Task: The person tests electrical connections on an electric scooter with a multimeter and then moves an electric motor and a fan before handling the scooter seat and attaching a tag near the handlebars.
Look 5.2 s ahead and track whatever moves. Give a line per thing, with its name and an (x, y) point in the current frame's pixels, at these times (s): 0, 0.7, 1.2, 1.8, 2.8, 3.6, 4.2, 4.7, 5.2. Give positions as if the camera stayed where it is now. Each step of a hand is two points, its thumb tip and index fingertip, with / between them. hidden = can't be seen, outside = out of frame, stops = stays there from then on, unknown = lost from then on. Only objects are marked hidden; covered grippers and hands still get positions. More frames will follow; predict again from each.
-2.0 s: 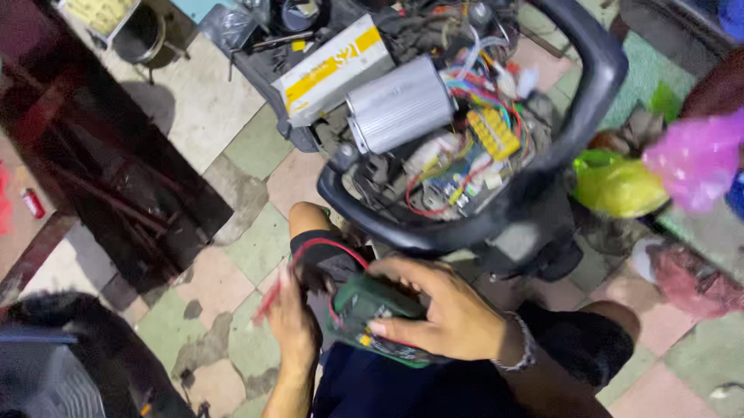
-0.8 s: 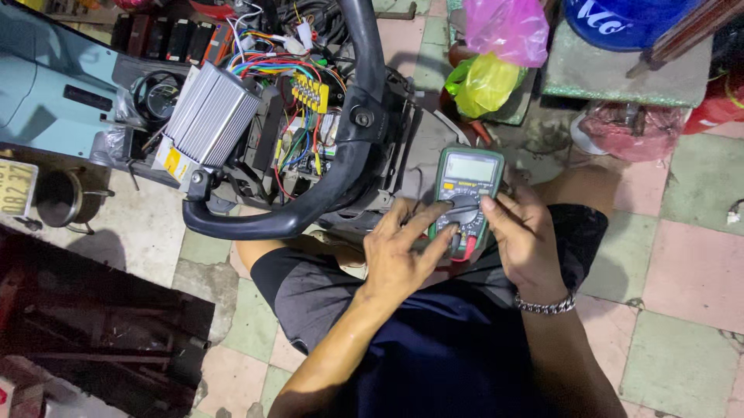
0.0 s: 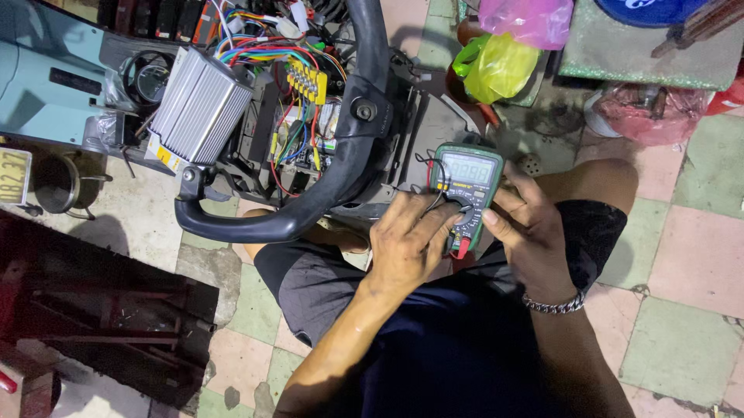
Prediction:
green digital multimeter: (463, 195) (465, 157) (455, 148) stops
red test probe: hidden hidden (404, 262) (350, 280) (405, 134) (272, 40) (267, 36) (267, 34) (275, 26)
black test probe: hidden hidden (395, 272) (393, 257) (419, 178) (259, 79) (255, 76) (257, 73) (268, 71)
white wire connector: (287, 28) (287, 28) (287, 28) (287, 28) hidden (219, 61) (223, 57) (223, 57) (220, 46)
left hand: (457, 219)/(454, 205) (424, 253)/(425, 241) (426, 263)/(428, 242) (362, 286)/(368, 274) outside (197, 53)/(204, 54) (201, 47)/(205, 46) (204, 48)/(198, 40) (249, 72)/(197, 25)
right hand: (487, 215)/(499, 164) (485, 158)/(494, 142) (442, 303)/(433, 279) (488, 205)/(462, 220) (426, 160)/(404, 171) (274, 84)/(270, 69) (265, 76)/(267, 60) (268, 73)/(267, 58) (271, 69)/(270, 51)

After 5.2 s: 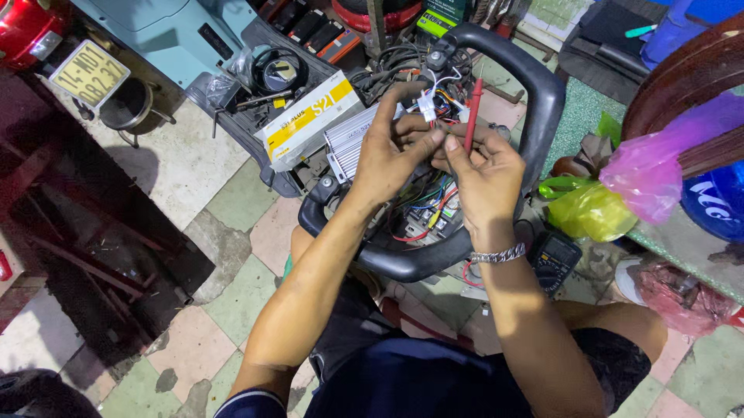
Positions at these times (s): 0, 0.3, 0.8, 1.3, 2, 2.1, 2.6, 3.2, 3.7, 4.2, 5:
red test probe: (473, 114) (483, 116) (461, 158) (458, 159) (452, 154) (453, 154) (453, 153) (460, 151) (453, 156) (438, 166) (438, 170)
black test probe: (445, 139) (456, 165) (453, 166) (449, 166) (444, 163) (445, 164) (444, 163) (450, 170) (443, 161) stops
white wire connector: (427, 108) (426, 107) (431, 110) (433, 115) (431, 115) (431, 115) (431, 116) (431, 114) (424, 113) (418, 126) (421, 132)
left hand: (439, 137)/(423, 89) (443, 140)/(425, 88) (442, 143)/(428, 90) (442, 147)/(430, 95) (438, 147)/(430, 94) (437, 147)/(430, 93) (437, 148)/(429, 94) (441, 149)/(431, 94) (426, 122)/(423, 95) (408, 109)/(401, 107) (416, 116)/(408, 113)
right hand: (451, 140)/(455, 127) (471, 138)/(468, 133) (470, 165)/(473, 157) (465, 166)/(466, 156) (462, 167)/(463, 158) (462, 167)/(463, 158) (462, 167)/(462, 156) (472, 155)/(470, 155) (456, 161)/(461, 157) (436, 173)/(447, 167) (435, 175)/(445, 171)

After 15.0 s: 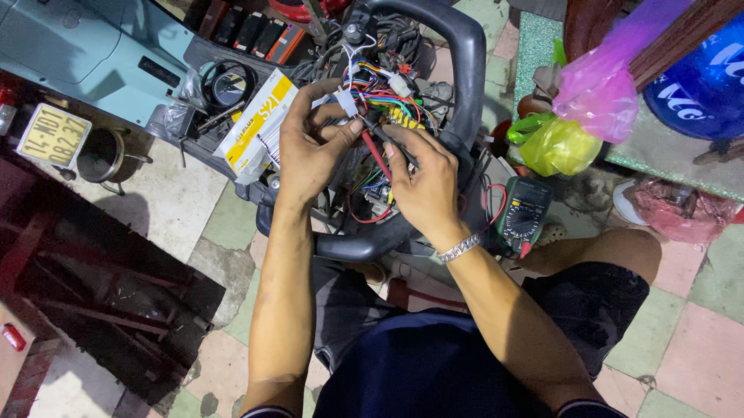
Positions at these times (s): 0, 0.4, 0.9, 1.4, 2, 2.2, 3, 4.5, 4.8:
right hand: (390, 145)/(390, 127) (390, 144)/(389, 126) (388, 143)/(387, 126) (388, 144)/(387, 127) (389, 144)/(387, 127) (389, 143)/(387, 126) (526, 212)/(541, 204) (540, 231)/(545, 233) (487, 244)/(492, 238)

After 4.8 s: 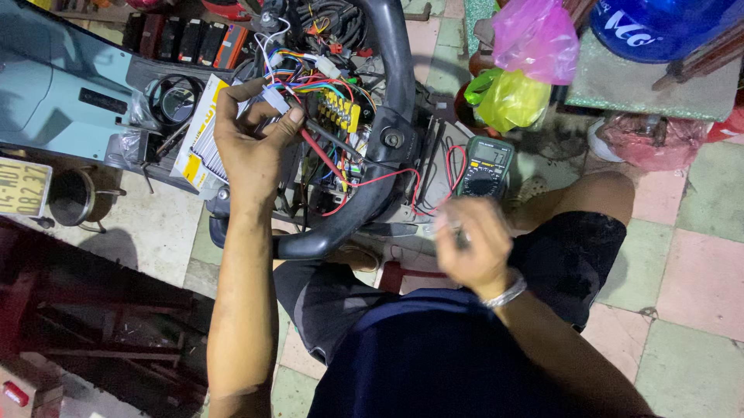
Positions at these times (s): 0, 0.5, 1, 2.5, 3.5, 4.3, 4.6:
green digital multimeter: (485, 172) (485, 172) (485, 172) (485, 172) (486, 172) (448, 245) (432, 264)
red test probe: (322, 153) (302, 135) (310, 143) (341, 145) hidden hidden hidden
black test probe: (335, 139) (317, 131) (317, 129) (353, 145) hidden hidden hidden
white wire connector: (276, 99) (273, 101) (274, 100) (271, 104) (294, 87) hidden hidden
left hand: (299, 115)/(263, 86) (299, 114)/(263, 86) (300, 115)/(265, 86) (264, 99)/(261, 89) (443, 257)/(437, 247) (435, 264)/(413, 230) (425, 289)/(403, 255)
right hand: (442, 214)/(445, 207) (309, 135)/(323, 112) (319, 140)/(326, 128) (355, 160)/(359, 146) (478, 178)/(512, 178) (453, 259)/(458, 226) (465, 271)/(497, 194)

